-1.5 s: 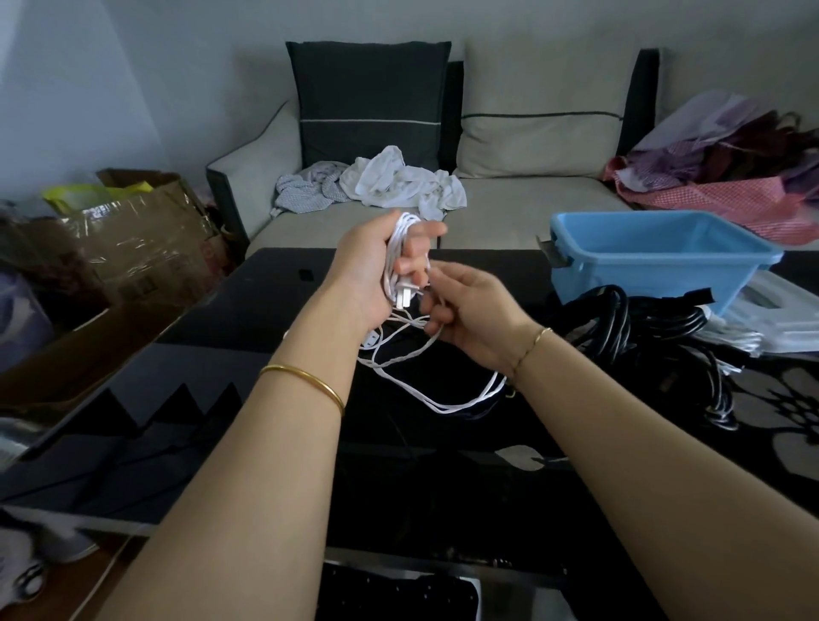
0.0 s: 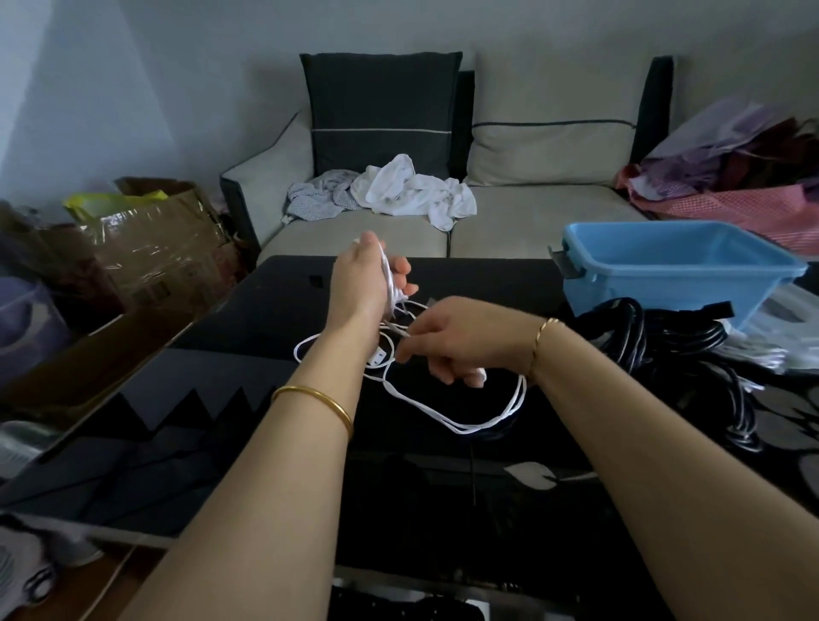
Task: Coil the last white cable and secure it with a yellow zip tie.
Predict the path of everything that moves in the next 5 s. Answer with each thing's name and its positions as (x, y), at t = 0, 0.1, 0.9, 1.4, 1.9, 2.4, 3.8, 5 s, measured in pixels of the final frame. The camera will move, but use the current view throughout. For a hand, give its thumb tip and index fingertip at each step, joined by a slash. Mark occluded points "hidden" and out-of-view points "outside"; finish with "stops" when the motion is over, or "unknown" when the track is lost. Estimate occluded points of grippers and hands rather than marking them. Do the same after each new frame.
long white USB cable: (392, 300) (400, 302) (403, 322) (384, 286) (476, 337) (428, 354) (366, 294) (410, 330)
left hand: (368, 236)/(394, 249) (381, 239)/(405, 260) (428, 223)/(473, 261) (358, 216)/(388, 226) (444, 253)/(443, 299) (346, 215)/(378, 251) (339, 235)/(359, 244) (442, 274)/(465, 301)
right hand: (404, 345)/(405, 364) (415, 333)/(425, 349) (444, 275)/(432, 295) (403, 357)/(406, 368) (458, 270)/(462, 267) (468, 310)/(450, 330) (396, 368)/(395, 380) (458, 257)/(446, 249)

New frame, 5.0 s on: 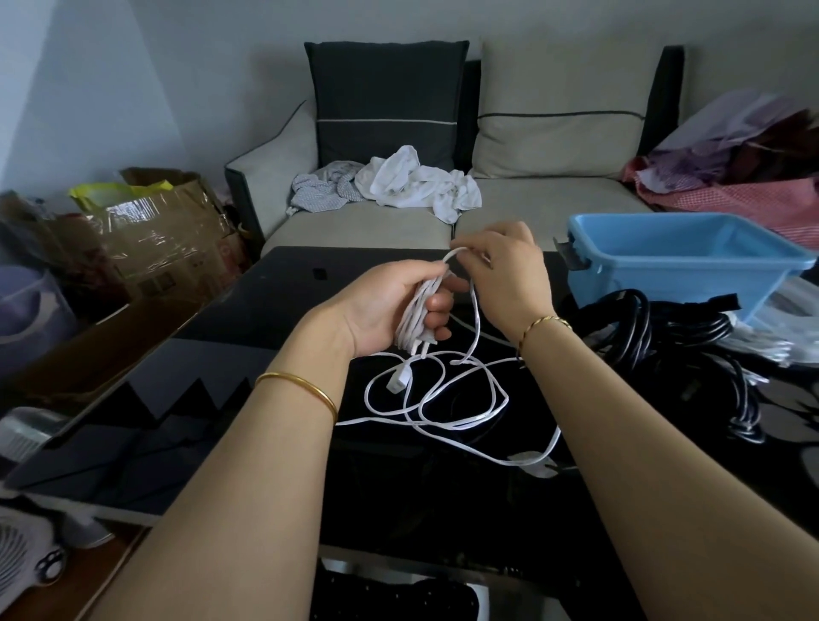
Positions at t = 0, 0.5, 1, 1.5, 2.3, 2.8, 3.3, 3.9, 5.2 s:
long white USB cable: (415, 320) (394, 299) (379, 282) (407, 318) (376, 281) (377, 238) (395, 334) (397, 289) (414, 317)
left hand: (447, 264)/(469, 291) (380, 224)/(399, 232) (349, 228)/(375, 232) (450, 239)/(469, 295) (335, 227)/(374, 230) (392, 238)/(395, 259) (460, 275)/(464, 306) (371, 224)/(418, 238) (434, 234)/(464, 268)
right hand: (463, 247)/(452, 239) (462, 312)/(442, 306) (410, 335)/(406, 348) (471, 249)/(465, 256) (410, 357)/(403, 365) (425, 296)/(430, 307) (498, 250)/(479, 247) (430, 333)/(430, 343) (459, 262)/(450, 283)

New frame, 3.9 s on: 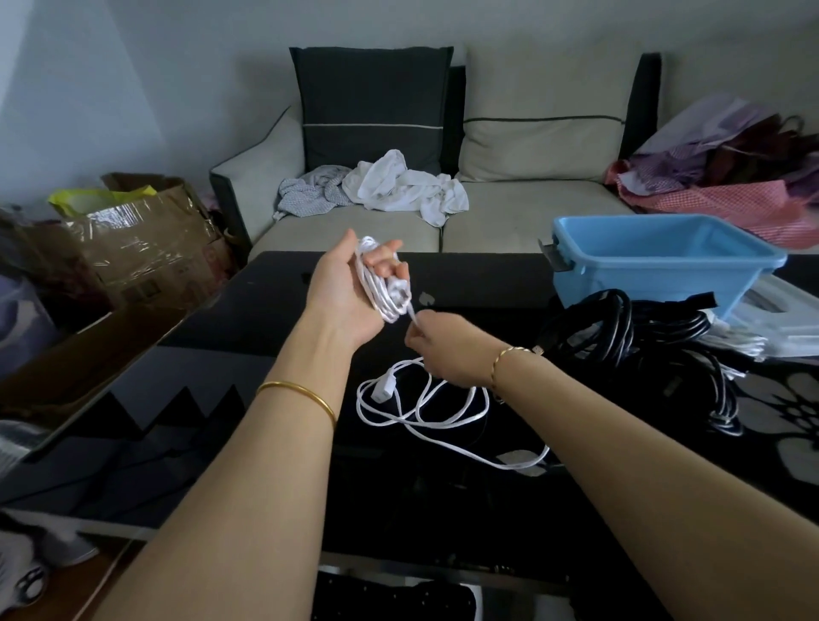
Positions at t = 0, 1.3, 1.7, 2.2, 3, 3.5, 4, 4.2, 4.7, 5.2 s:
long white USB cable: (385, 292) (402, 320) (404, 309) (359, 294) (398, 306) (351, 283) (383, 326) (389, 309) (358, 278) (419, 292)
left hand: (357, 228)/(405, 242) (420, 237)/(450, 270) (413, 228)/(444, 253) (343, 234)/(367, 247) (407, 212)/(434, 250) (324, 213)/(360, 232) (449, 256)/(452, 308) (418, 228)/(437, 269) (326, 212)/(374, 223) (417, 256)/(417, 302)
right hand: (419, 335)/(418, 345) (446, 265)/(437, 286) (445, 269)/(444, 302) (371, 367)/(374, 380) (451, 258)/(435, 270) (380, 346)/(391, 364) (442, 244)/(449, 251) (448, 253)/(440, 265) (383, 372)/(375, 383) (429, 285)/(424, 284)

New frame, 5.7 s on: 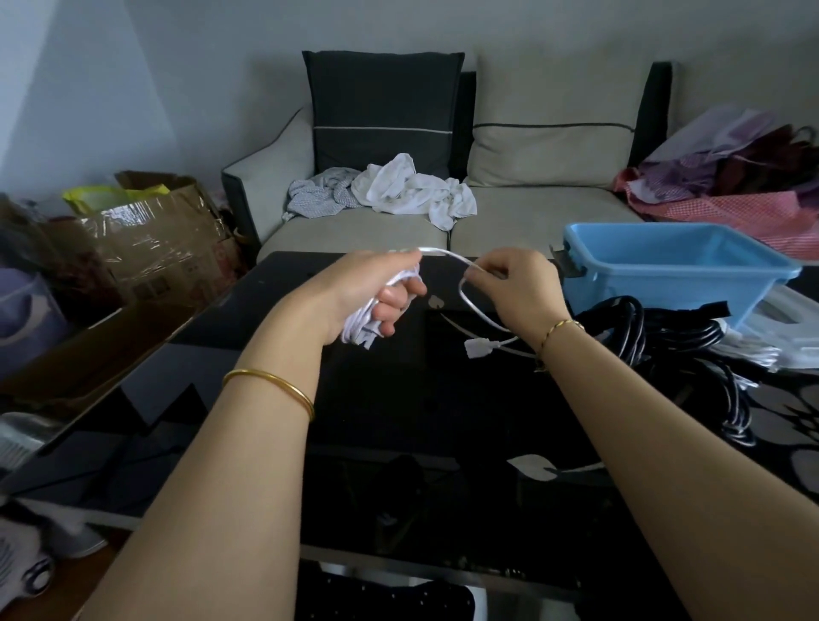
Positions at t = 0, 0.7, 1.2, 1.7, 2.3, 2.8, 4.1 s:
long white USB cable: (366, 318) (354, 283) (393, 325) (410, 286) (385, 275) (424, 280) (422, 310)
left hand: (424, 253)/(425, 292) (310, 206)/(350, 234) (460, 239)/(446, 307) (446, 304)/(402, 312) (404, 281)/(381, 296) (436, 285)/(436, 290) (421, 322)/(418, 331)
right hand: (468, 266)/(469, 278) (391, 354)/(409, 384) (445, 289)/(450, 304) (451, 321)/(441, 319) (447, 296)/(454, 300) (450, 304)/(452, 285) (453, 288)/(455, 301)

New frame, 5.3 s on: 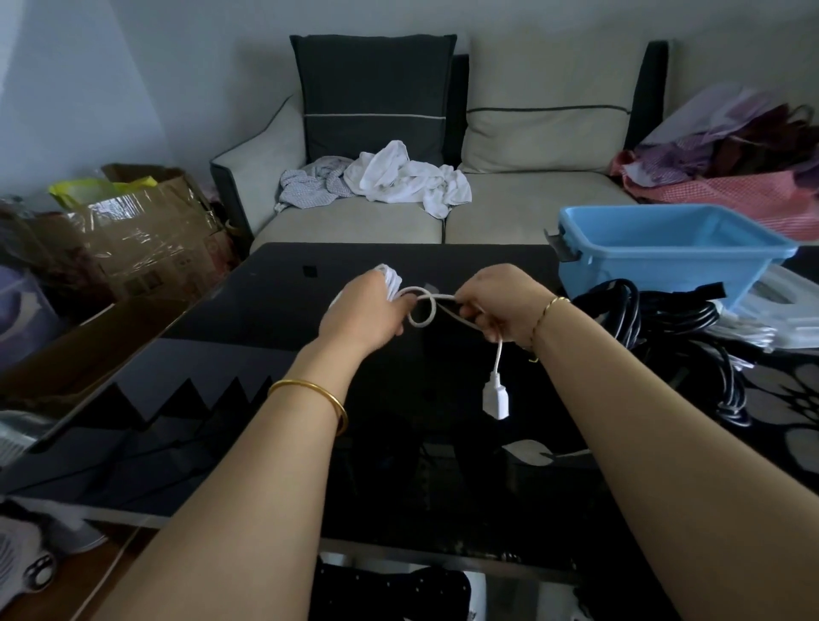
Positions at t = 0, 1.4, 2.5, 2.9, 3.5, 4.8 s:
long white USB cable: (392, 283) (374, 283) (674, 344) (772, 362) (783, 343) (447, 334)
yellow cable tie: hidden hidden outside outside outside (498, 299)
left hand: (411, 288)/(396, 315) (336, 197)/(370, 229) (736, 285)/(745, 319) (817, 302)/(789, 310) (811, 293)/(788, 291) (477, 293)/(464, 295)
right hand: (457, 302)/(453, 308) (380, 362)/(393, 363) (705, 282)/(725, 294) outside/(815, 312) outside (454, 263)/(466, 277)

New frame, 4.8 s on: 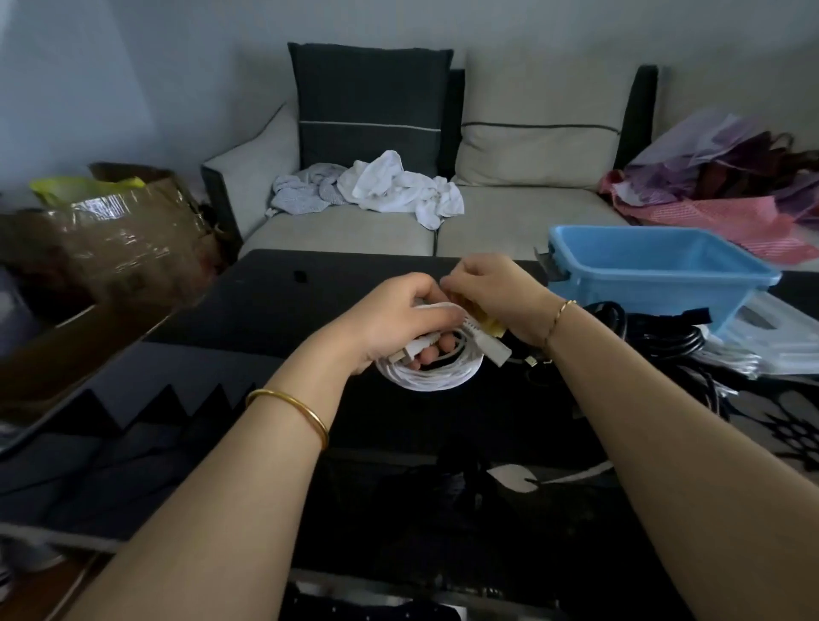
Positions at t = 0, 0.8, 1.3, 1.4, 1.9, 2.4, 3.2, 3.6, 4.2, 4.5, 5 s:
long white USB cable: (431, 353) (411, 340) (416, 342) (429, 348) (436, 354) (445, 358) (448, 358) (453, 357) (453, 361) stops
yellow cable tie: (484, 320) (447, 272) (458, 273) (466, 291) (464, 332) (468, 323) (467, 321) (473, 326) (470, 332) (475, 310) (467, 306)
left hand: (463, 313)/(450, 314) (420, 286)/(412, 298) (433, 295)/(424, 304) (453, 302)/(441, 308) (468, 308)/(463, 304) (475, 286)/(483, 311) (471, 307)/(483, 313) (476, 300)/(491, 313) (473, 311)/(475, 324) (469, 314)/(459, 316) (454, 313)/(453, 315)
right hand: (441, 280)/(453, 296) (450, 272)/(454, 270) (483, 259)/(466, 252) (487, 272)/(469, 268) (465, 328)/(445, 317) (455, 312)/(450, 326) (477, 325)/(468, 321) (471, 320)/(472, 323) (474, 302)/(471, 302) (480, 286)/(472, 291) (464, 276)/(459, 282)

